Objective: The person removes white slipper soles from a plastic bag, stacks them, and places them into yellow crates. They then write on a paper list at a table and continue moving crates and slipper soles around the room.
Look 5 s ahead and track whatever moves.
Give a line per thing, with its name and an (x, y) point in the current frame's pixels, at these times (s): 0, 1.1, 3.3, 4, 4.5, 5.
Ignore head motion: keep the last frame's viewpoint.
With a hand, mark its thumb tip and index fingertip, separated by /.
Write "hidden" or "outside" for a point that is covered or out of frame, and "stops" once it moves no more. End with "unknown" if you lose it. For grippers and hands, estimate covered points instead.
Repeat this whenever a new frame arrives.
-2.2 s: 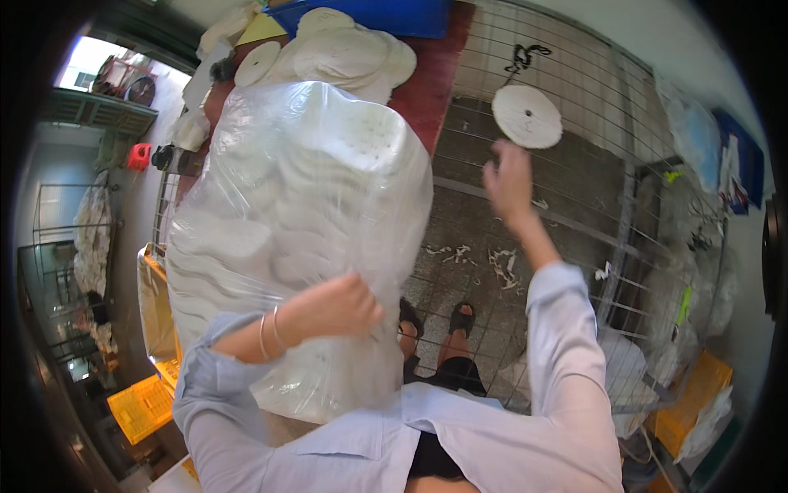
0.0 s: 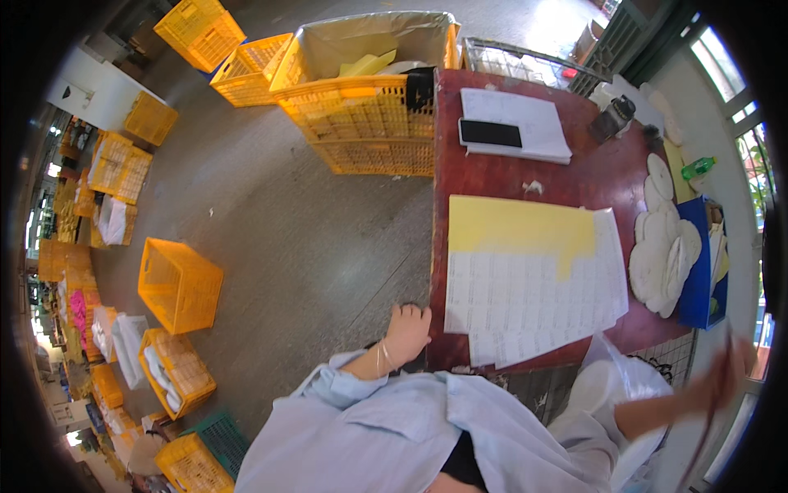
red pen: (717, 394) (533, 100) (602, 274) (599, 278) stops
left hand: (426, 339)/(426, 309) (459, 332)/(453, 305) unknown
right hand: (709, 302)/(721, 299) (512, 98)/(515, 108) (582, 259)/(580, 269) (581, 261)/(582, 273) stops

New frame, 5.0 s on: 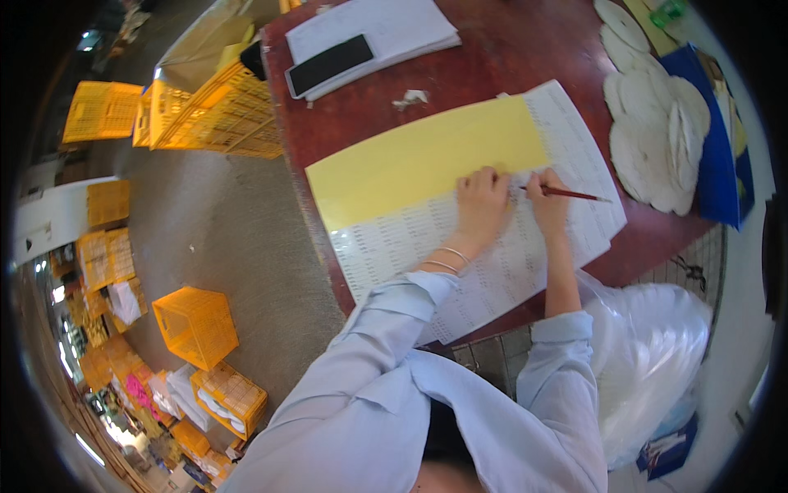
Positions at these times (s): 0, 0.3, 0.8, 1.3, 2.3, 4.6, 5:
clear plastic bag of white soles: (643, 357) (643, 357) (643, 357) (643, 357) (643, 357) (643, 357) (599, 416)
small white label sticker: (520, 185) (520, 185) (520, 185) (520, 185) (520, 185) (529, 396) (533, 389)
left hand: (504, 194)/(506, 181) (504, 195)/(506, 179) (502, 196)/(505, 179) (502, 195)/(506, 178) (503, 197)/(509, 178) (521, 391)/(529, 376) (527, 385)/(533, 365)

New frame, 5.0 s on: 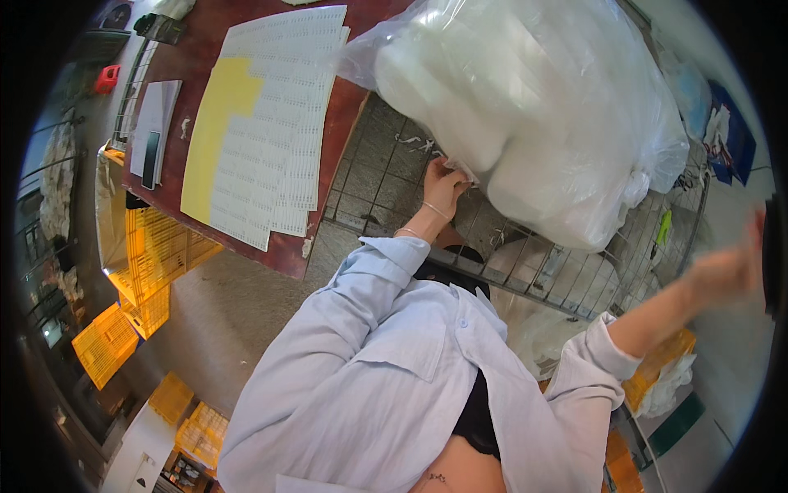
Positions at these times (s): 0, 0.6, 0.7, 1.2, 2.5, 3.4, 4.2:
clear plastic bag of white soles: (536, 111) (549, 102) (557, 102) (264, 214) (74, 327) (164, 74) (164, 74)
left hand: (463, 176)/(450, 157) (435, 149)/(456, 144) (424, 147)/(461, 142) (286, 356)/(334, 336) (113, 339)/(116, 329) (143, 365)/(145, 365) (223, 410)/(228, 404)
right hand: (722, 180)/(733, 165) (677, 94)/(670, 90) (699, 77)/(699, 80) unknown

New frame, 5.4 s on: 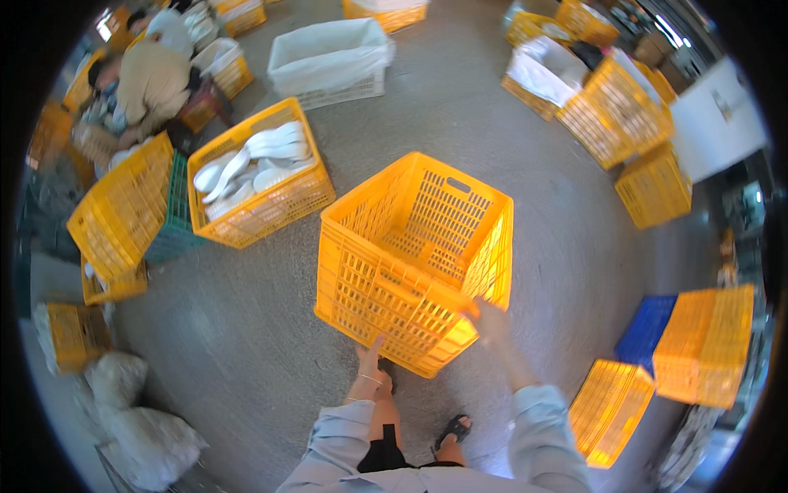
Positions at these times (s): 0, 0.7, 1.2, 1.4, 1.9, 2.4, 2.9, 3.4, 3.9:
empty yellow crate: (416, 261) (624, 343) (603, 430) (574, 460) hidden hidden hidden hidden hidden
empty yellow crate: (609, 410) (609, 410) (609, 410) (609, 410) (609, 410) (609, 410) (609, 410) (609, 410) (477, 391)
left hand: (383, 330)/(382, 330) (547, 399)/(522, 388) (562, 420)/(535, 411) (497, 481)/(477, 478) unknown
right hand: (459, 316)/(473, 310) (610, 475)/(619, 477) outside unknown

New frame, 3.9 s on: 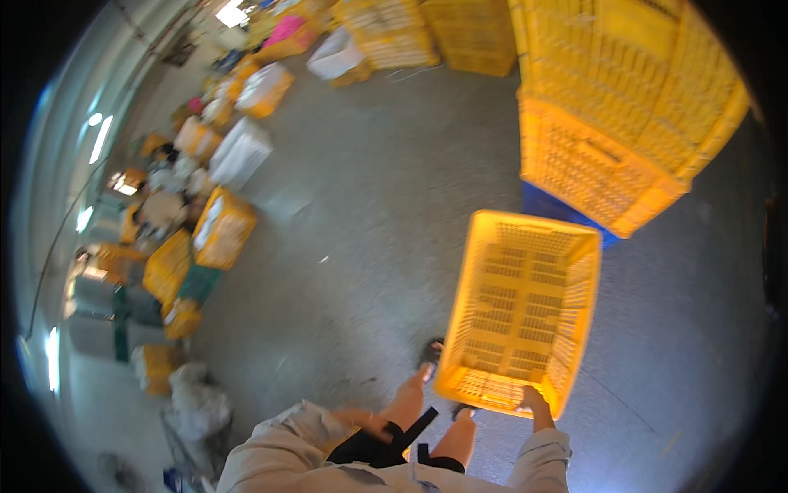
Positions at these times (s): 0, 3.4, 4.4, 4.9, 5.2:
left hand: (385, 443)/(394, 418) (323, 40)/(336, 24) unknown

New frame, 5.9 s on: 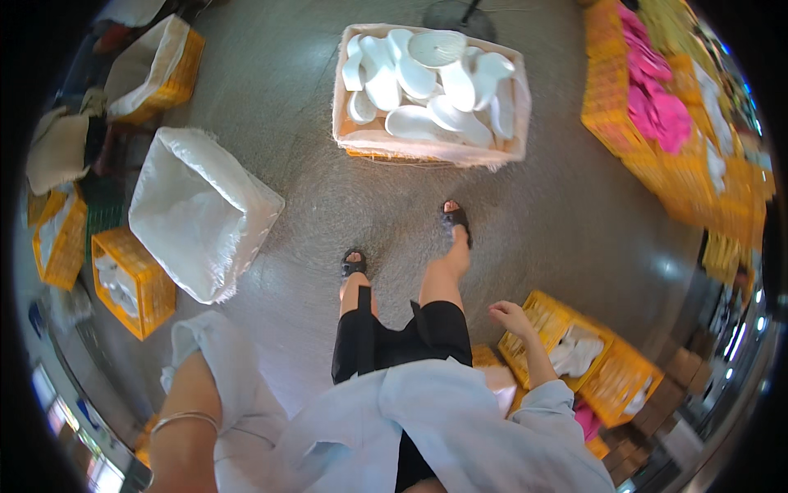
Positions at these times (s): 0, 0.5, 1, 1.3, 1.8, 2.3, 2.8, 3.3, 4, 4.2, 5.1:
lined yellow crate of white soles: (431, 95) (429, 111) (419, 141) (382, 205) (231, 395) (188, 391) (188, 391) (188, 391) hidden hidden hidden
left hand: outside/(126, 472) (363, 144)/(363, 154) (412, 219)/(408, 221) (399, 296)/(399, 295) (400, 425)/(400, 420) (390, 315)/(388, 310) (391, 97)/(385, 99) outside unknown
right hand: (492, 309)/(490, 307) (516, 157)/(519, 160) (539, 151)/(536, 146) (495, 166)/(494, 160) (266, 417)/(258, 418) (468, 210)/(471, 204) outside outside outside outside unknown

